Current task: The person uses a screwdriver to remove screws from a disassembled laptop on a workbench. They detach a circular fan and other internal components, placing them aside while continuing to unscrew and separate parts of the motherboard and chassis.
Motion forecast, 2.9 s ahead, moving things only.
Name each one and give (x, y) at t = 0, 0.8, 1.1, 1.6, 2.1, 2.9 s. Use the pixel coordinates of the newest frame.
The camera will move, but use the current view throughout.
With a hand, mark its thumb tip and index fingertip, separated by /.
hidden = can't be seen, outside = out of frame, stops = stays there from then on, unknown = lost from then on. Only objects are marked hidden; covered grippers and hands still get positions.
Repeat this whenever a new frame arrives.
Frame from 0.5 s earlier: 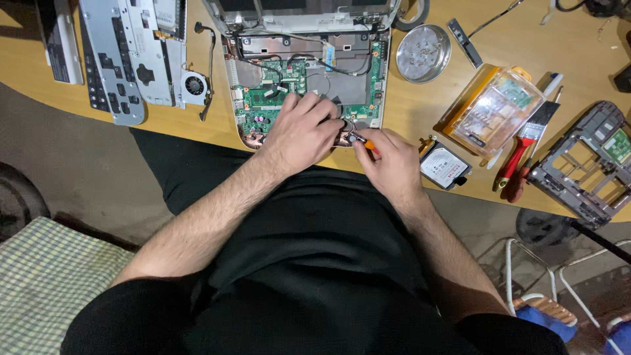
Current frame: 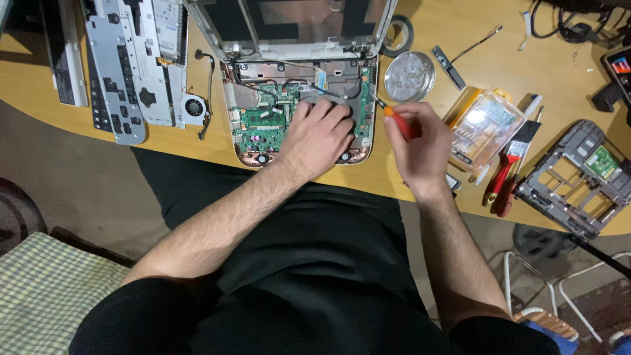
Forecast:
orange-handled screwdriver: (396, 117) (407, 92) (410, 96) (407, 107) (395, 100) (391, 101)
left hand: (352, 133)/(349, 123) (360, 139)/(363, 105) (360, 136)/(354, 107) (359, 128)/(356, 113) (359, 137)/(356, 110) (363, 136)/(355, 108)
right hand: (387, 117)/(393, 109) (401, 86)/(401, 85) (403, 92)/(402, 91) (399, 102)/(401, 100) (388, 94)/(391, 92) (384, 96)/(386, 93)

